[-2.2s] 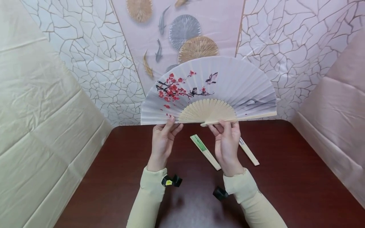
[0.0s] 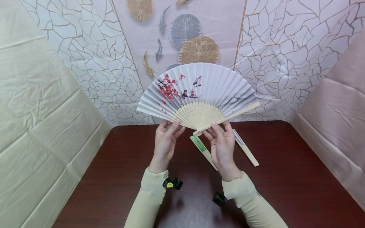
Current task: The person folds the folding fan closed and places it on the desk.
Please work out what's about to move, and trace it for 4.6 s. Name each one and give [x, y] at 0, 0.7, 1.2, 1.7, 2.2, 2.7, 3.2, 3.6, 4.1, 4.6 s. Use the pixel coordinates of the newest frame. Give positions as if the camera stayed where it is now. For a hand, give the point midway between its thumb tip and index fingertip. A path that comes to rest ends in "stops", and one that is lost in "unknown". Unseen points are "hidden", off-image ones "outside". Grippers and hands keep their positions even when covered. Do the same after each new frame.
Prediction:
white folding fan with red blossoms: [198, 98] [199, 98] [199, 99] [199, 101] [198, 103] [197, 105] [197, 107] [198, 108] [197, 109] [198, 111]
left hand: [181, 117] [178, 115] [182, 117] [183, 119] [183, 120] [184, 122] [186, 123] stops
right hand: [218, 120] [216, 119] [217, 119] [217, 120] [215, 120] [213, 121] [213, 123] stops

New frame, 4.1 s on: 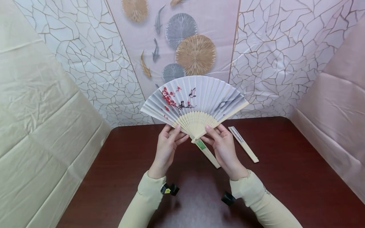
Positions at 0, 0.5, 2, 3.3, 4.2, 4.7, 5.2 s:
white folding fan with red blossoms: [194, 108] [195, 110] [193, 117] [194, 124] [194, 128] stops
left hand: [184, 123] [186, 124] [188, 130] [192, 134] [193, 138] stops
right hand: [210, 122] [210, 123] [205, 130] [203, 134] [201, 138] stops

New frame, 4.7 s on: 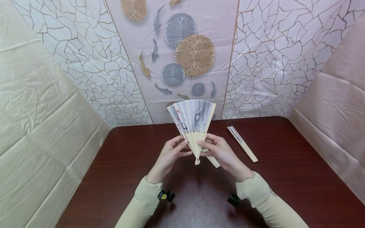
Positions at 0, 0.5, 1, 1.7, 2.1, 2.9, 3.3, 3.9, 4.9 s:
white folding fan with red blossoms: [194, 129] [194, 130] [193, 130] [192, 131] [193, 132] [193, 132] [194, 133] [194, 134] [194, 137]
right hand: [200, 139] [200, 140] [201, 140] [199, 141] [200, 142] [200, 143] [200, 144] stops

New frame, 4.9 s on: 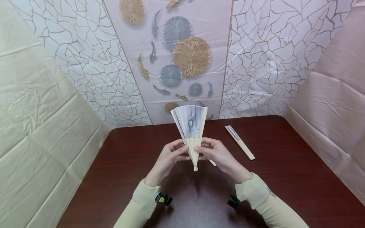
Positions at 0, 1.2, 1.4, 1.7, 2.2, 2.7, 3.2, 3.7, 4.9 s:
white folding fan with red blossoms: [192, 135] [190, 136] [190, 136] [189, 136] [187, 138] [186, 138] stops
right hand: [197, 145] [195, 146] [196, 146] [198, 146] [198, 150] [196, 152] stops

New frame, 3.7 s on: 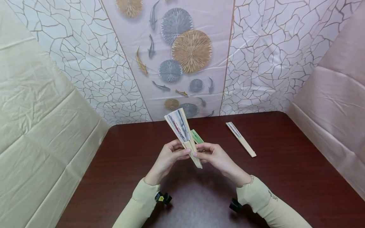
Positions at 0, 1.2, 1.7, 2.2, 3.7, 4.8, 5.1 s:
white folding fan with red blossoms: [186, 137] [185, 139] [186, 140] [186, 141] [173, 142] [151, 142] [153, 146]
left hand: [193, 146] [193, 148] [192, 146] [188, 143] [162, 128] [136, 126] [139, 131]
right hand: [196, 151] [195, 152] [196, 153] [196, 154] [196, 160] [173, 155] [172, 159]

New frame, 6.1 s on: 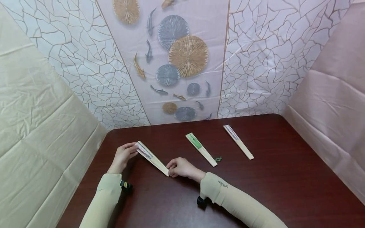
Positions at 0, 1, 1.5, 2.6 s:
left hand: [141, 143] [141, 147] [140, 147] [133, 97]
right hand: [172, 169] [171, 172] [168, 174] [189, 104]

